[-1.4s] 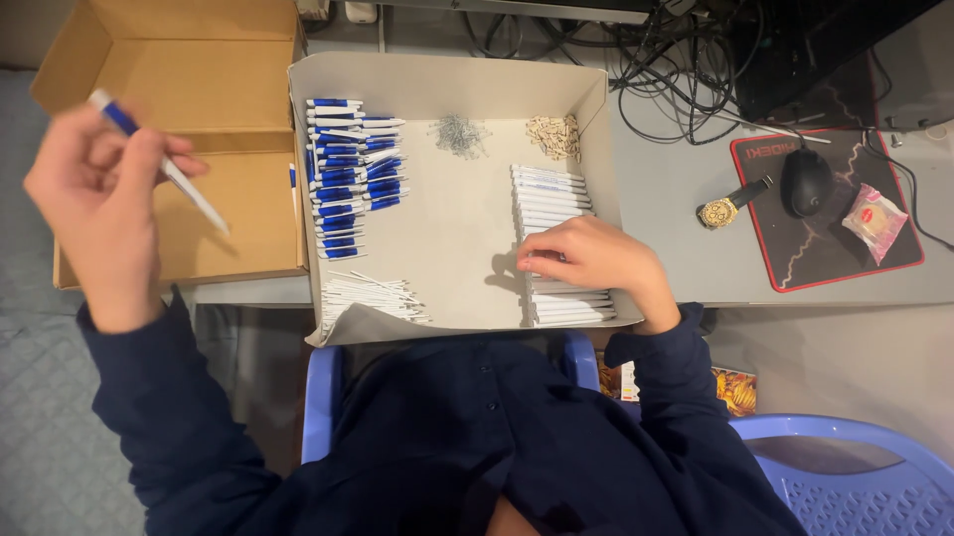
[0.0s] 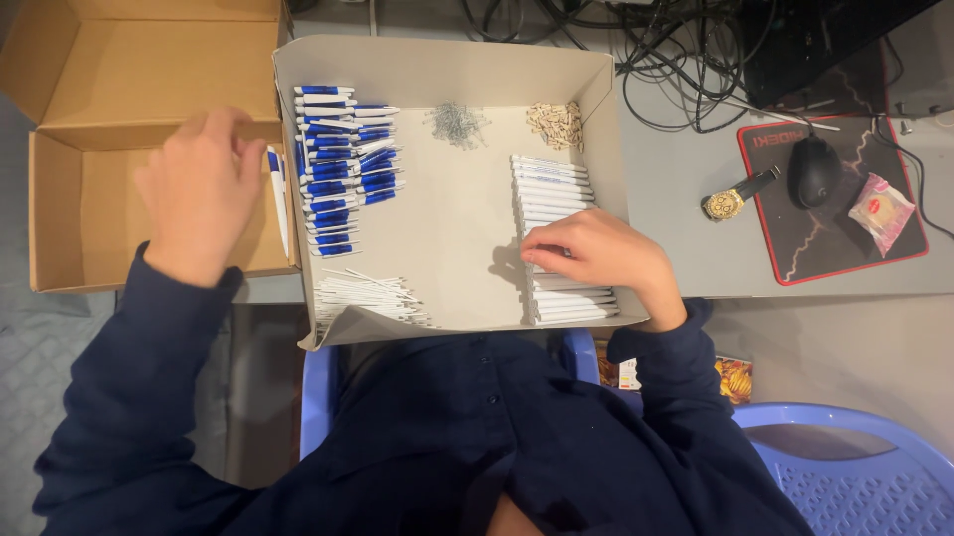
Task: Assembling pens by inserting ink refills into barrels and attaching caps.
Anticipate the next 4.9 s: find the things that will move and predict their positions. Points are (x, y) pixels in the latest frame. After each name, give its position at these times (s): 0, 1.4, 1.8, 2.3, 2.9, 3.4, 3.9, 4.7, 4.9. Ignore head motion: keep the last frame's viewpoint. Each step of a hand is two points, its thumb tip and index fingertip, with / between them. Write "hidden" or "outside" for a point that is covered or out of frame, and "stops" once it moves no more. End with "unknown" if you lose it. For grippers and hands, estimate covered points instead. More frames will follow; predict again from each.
thin white ink refill: hidden (438, 258) (519, 241) (518, 253) (534, 236) (551, 228) (558, 204) (551, 213) (552, 213)
left hand: (250, 143)/(244, 131) (422, 255)/(410, 255) (503, 248)/(495, 246) (490, 200)/(488, 187) (444, 106)/(438, 118) (446, 92)/(440, 100) (462, 66)/(476, 71) (514, 189)/(521, 186) (508, 180)/(517, 178)
right hand: (530, 254)/(531, 262) (530, 253)/(525, 259) (526, 259)/(540, 267) (555, 238)/(519, 250) (558, 238)/(520, 233) (556, 216)/(550, 241) (558, 207)/(550, 226) (560, 213)/(536, 227) (560, 212)/(536, 225)

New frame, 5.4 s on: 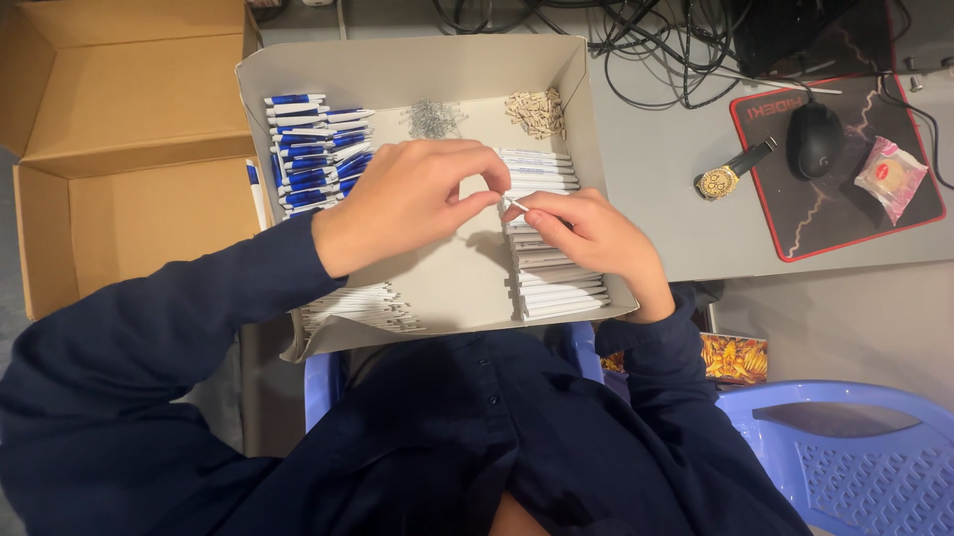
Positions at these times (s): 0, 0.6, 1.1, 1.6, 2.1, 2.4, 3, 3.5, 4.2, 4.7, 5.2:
thin white ink refill: (526, 210) (542, 209) (544, 214) (541, 213) (541, 212) (542, 213) (542, 213) (562, 216) (545, 175) (493, 184) (471, 195)
tiny metal spring: (504, 197) (515, 203) (513, 207) (511, 207) (510, 206) (511, 207) (510, 207) (501, 197) (482, 179) (464, 185) hidden
white pen barrel: hidden hidden hidden hidden hidden hidden (575, 295) (521, 240) (415, 185) (423, 195) (439, 200)
left hand: (491, 197)/(496, 195) (495, 240)/(493, 233) (501, 307)/(527, 296) (518, 300)/(530, 305) (526, 305)/(531, 309) (530, 313)/(527, 312) (554, 306)/(558, 305) (516, 245)/(536, 237) (448, 181)/(456, 172) (451, 194)/(459, 187) (463, 207)/(465, 200)
right hand: (534, 209)/(512, 225) (533, 209)/(516, 216) (531, 212)/(511, 218) (528, 212)/(509, 218) (527, 212)/(509, 219) (529, 211)/(510, 219) (528, 211)/(508, 218) (540, 216)/(533, 202) (521, 173)/(508, 182) (507, 172)/(491, 187) (471, 196)/(454, 190)

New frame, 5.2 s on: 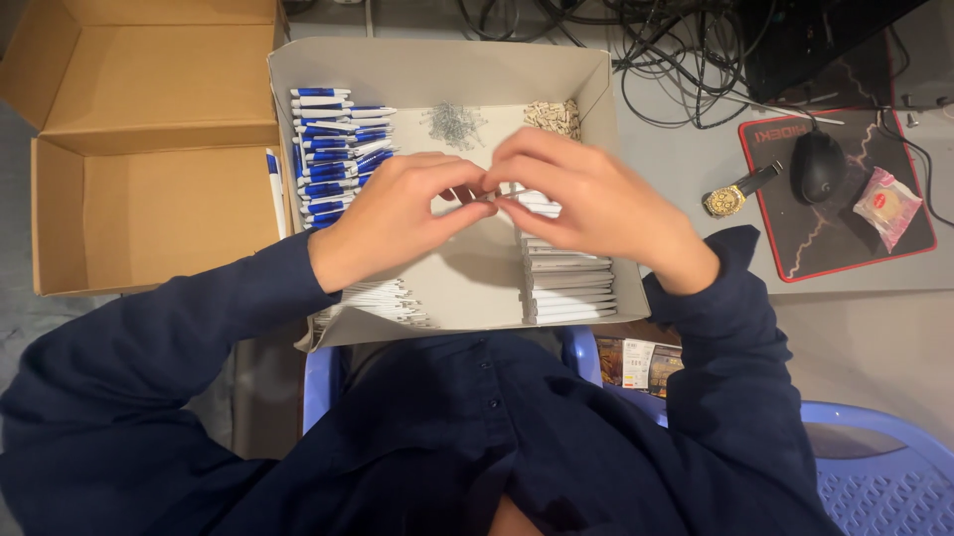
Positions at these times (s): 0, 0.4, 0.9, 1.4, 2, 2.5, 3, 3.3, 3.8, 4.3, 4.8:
white pen barrel: (465, 198) (476, 198) (469, 228) (463, 229) (462, 219) (454, 215) (453, 215) (455, 217) (458, 205) stops
small beige plastic pen part: hidden hidden hidden hidden hidden hidden hidden hidden (535, 124) (482, 184) (468, 189)
left hand: (488, 207)/(491, 200) (488, 209)/(487, 202) (478, 220)/(480, 197) (475, 221)/(478, 202) (463, 219)/(455, 215) (456, 214)/(450, 205) (456, 212)/(449, 204) (457, 213)/(451, 206) (460, 206)/(456, 186) (465, 215)/(448, 188) (470, 219)/(455, 186)
right hand: (499, 196)/(484, 189) (540, 90)/(532, 95) (563, 118)/(549, 133) (547, 133)/(558, 124) (559, 122)/(558, 136) (562, 114)/(549, 129) (564, 115)/(553, 128) (557, 130)/(548, 133) (533, 123)/(533, 120) (482, 182)/(485, 185) (470, 187)/(472, 189)

